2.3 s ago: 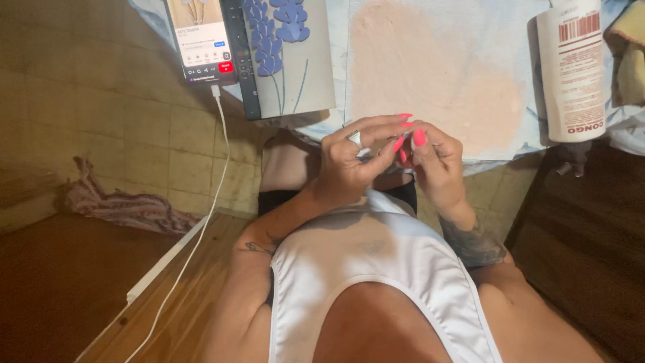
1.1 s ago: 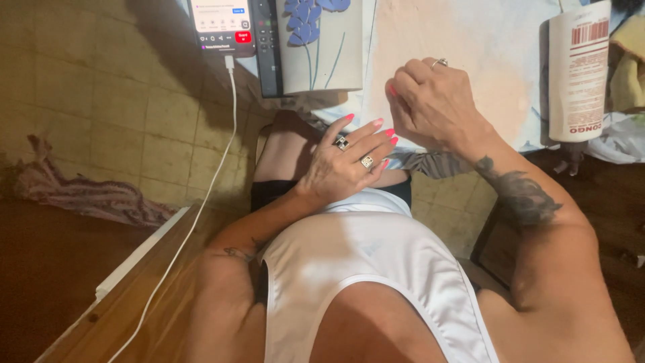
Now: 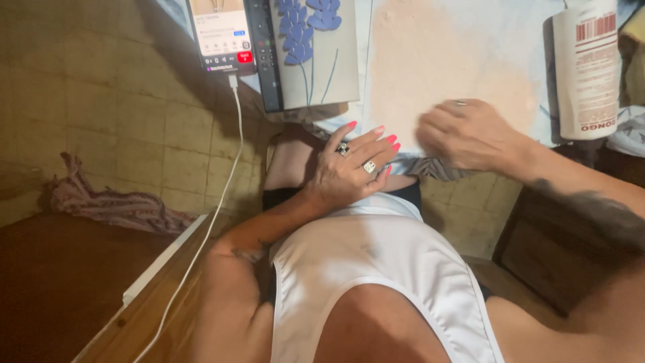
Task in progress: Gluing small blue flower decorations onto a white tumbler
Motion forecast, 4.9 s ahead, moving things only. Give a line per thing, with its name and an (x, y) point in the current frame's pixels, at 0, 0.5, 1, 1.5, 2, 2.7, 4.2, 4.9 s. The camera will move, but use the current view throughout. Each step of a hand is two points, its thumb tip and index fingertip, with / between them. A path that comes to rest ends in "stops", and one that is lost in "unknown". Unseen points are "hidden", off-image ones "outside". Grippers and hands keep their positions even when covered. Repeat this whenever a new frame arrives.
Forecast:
left hand: (389, 166)/(396, 152) (417, 146)/(435, 125) (420, 141)/(432, 128) (414, 146)/(427, 128) (388, 158)/(402, 144) (389, 165)/(399, 145) (410, 146)/(417, 138) (401, 159)/(399, 139)
right hand: (424, 138)/(426, 134) (434, 135)/(426, 152) (431, 133)/(418, 146) (424, 130)/(411, 148) (415, 102)/(421, 107) (390, 85)/(402, 84) (423, 136)/(415, 150) (437, 135)/(443, 133)

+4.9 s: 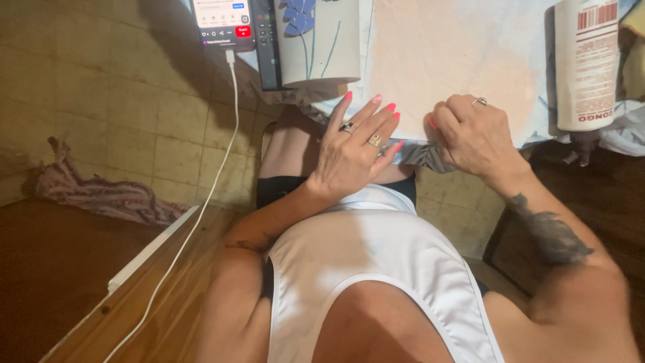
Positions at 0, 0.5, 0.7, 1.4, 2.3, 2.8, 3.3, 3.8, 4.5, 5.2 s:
left hand: (399, 141)/(397, 120) (391, 143)/(395, 123) (394, 144)/(395, 124) (406, 128)/(419, 117) (402, 124)/(408, 120) (393, 133)/(401, 121) (385, 143)/(390, 127) (381, 142)/(390, 126) (384, 144)/(392, 125) (414, 130)/(425, 122)
right hand: (435, 121)/(441, 119) (381, 55)/(399, 62) (450, 128)/(446, 119) (423, 118)/(413, 134) (418, 117)/(411, 132) (414, 118)/(412, 135) (401, 88)/(418, 96) (439, 121)/(447, 124) (475, 136)/(468, 133) (429, 118)/(421, 137)

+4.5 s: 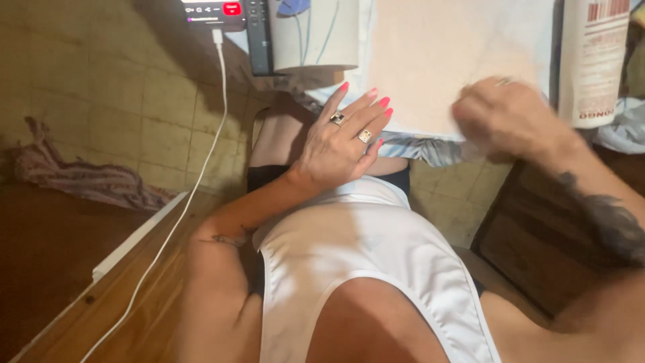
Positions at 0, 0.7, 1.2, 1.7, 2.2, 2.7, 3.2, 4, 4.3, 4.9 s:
tiny blue flower petal piece: hidden (421, 113) (417, 111) (413, 114) (413, 116) hidden hidden (449, 130) (454, 127) (448, 128)
left hand: (379, 134)/(389, 114) (412, 122)/(424, 114) (410, 119)/(418, 112) (404, 121)/(411, 114) (398, 131)/(409, 119) (389, 139)/(396, 119) (387, 145)/(400, 117) (445, 144)/(463, 121) (448, 141)/(464, 116) (452, 146)/(466, 116)
right hand: (473, 128)/(466, 124) (428, 109)/(418, 128) (422, 109)/(413, 128) (421, 112)/(410, 127) (419, 110)/(411, 126) (389, 40)/(411, 55) (450, 123)/(446, 120) (459, 128)/(430, 131) (468, 129)/(436, 127) (445, 129)/(437, 130)

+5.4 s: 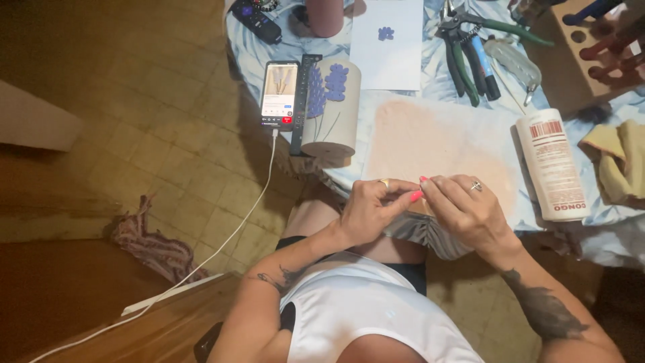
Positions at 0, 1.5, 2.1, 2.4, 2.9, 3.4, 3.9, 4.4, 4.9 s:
white Congo glue bottle with brown nozzle: (553, 166) (549, 155) (586, 148) (573, 143) (572, 140) (570, 142) (569, 140) (568, 143) (566, 146)
tiny blue flower petal piece: (421, 189) hidden (410, 171) (418, 178) (415, 180) (419, 180) (424, 182) stops
left hand: (415, 193)/(420, 188) (410, 178)/(401, 174) (408, 173)/(403, 170) (410, 180)/(410, 175) (408, 179)/(410, 178) (411, 180)/(414, 177) (417, 185)/(419, 181) stops
right hand: (426, 189)/(421, 184) (524, 180)/(578, 166) (643, 173)/(636, 107) (596, 172)/(588, 113) (601, 172)/(603, 116) (594, 167)/(593, 114) (584, 167)/(582, 118) (584, 170)/(575, 124) (579, 167)/(570, 126)

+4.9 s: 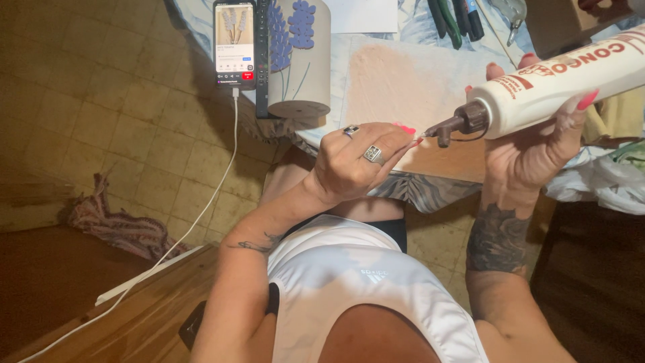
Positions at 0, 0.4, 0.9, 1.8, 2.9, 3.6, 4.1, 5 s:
white Congo glue bottle with brown nozzle: (559, 86) (520, 99) (522, 116) (507, 126) (502, 40) (560, 35) (569, 38) (576, 43)
tiny blue flower petal piece: (416, 137) (441, 134) (489, 149) (557, 164) (404, 97) (408, 90) (423, 102) (429, 104)
left hand: (409, 141)/(410, 138) (434, 141)/(430, 134) (480, 151)/(482, 151) (549, 162)/(552, 165) (401, 101)/(399, 95) (402, 92)/(401, 88) (417, 103)/(416, 99) (424, 105)/(423, 102)
right hand: (574, 109)/(562, 63) (552, 109)/(528, 74) (557, 118)/(515, 93) (544, 125)/(507, 109) (523, 36)/(483, 21) (581, 39)/(540, 17) (582, 50)/(546, 24) (596, 52)/(554, 28)

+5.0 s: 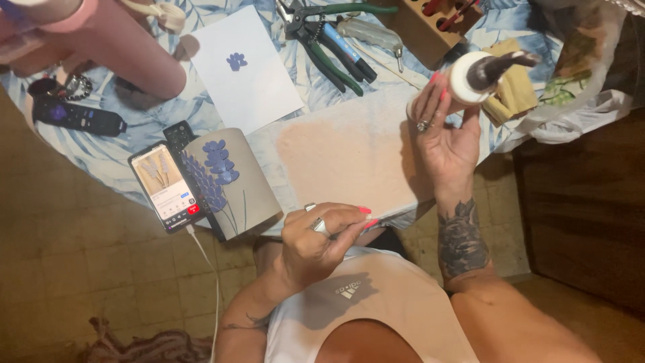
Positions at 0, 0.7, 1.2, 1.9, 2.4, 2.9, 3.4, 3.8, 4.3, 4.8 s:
tiny blue flower petal piece: (370, 217) (324, 215) (305, 205) (309, 203) (310, 210) (301, 212) (296, 216) (293, 217) (266, 174) (224, 132)
left hand: (366, 219)/(364, 219) (324, 224)/(324, 220) (306, 204)/(308, 209) (294, 203)/(315, 201) (269, 221)/(314, 204) (263, 230)/(304, 208) (258, 231)/(299, 212) (255, 234)/(296, 213) (228, 276)/(265, 237) (213, 268)/(244, 243)
right hand: (477, 91)/(436, 82) (451, 137)/(400, 139) (312, 207)/(311, 207) (310, 206)/(311, 206) (313, 210)/(317, 204) (304, 212)/(312, 205) (300, 214)/(308, 208) (298, 213)/(305, 208) (270, 172)/(273, 165) (227, 131)/(225, 127)

